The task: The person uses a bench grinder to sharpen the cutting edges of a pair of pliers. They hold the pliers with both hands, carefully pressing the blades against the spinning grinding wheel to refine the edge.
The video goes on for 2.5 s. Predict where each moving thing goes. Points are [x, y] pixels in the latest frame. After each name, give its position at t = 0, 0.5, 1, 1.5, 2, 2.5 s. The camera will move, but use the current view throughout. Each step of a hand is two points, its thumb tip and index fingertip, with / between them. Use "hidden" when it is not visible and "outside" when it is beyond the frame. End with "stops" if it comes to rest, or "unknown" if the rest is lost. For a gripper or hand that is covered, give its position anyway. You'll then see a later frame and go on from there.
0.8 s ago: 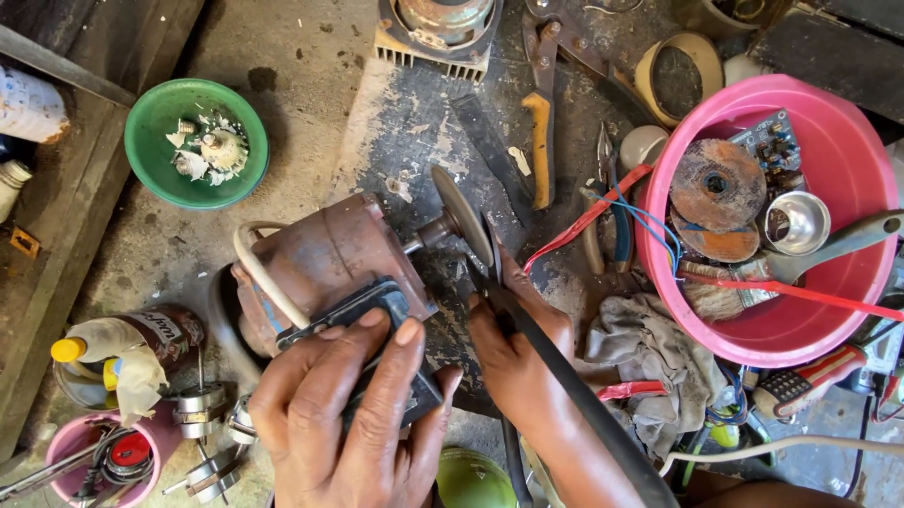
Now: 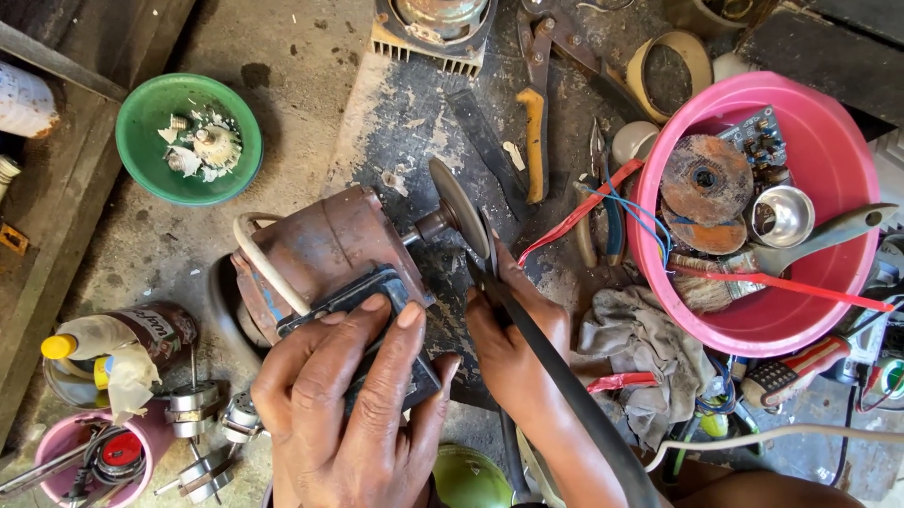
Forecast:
black long-handled cutting pliers: [525, 325] [524, 332] [520, 356] [514, 360] [527, 330] [517, 324]
right hand: [479, 306]/[487, 243] [481, 312]/[487, 255] [486, 342]/[493, 283] [482, 343]/[499, 274] [477, 303]/[483, 241] [475, 301]/[479, 246]

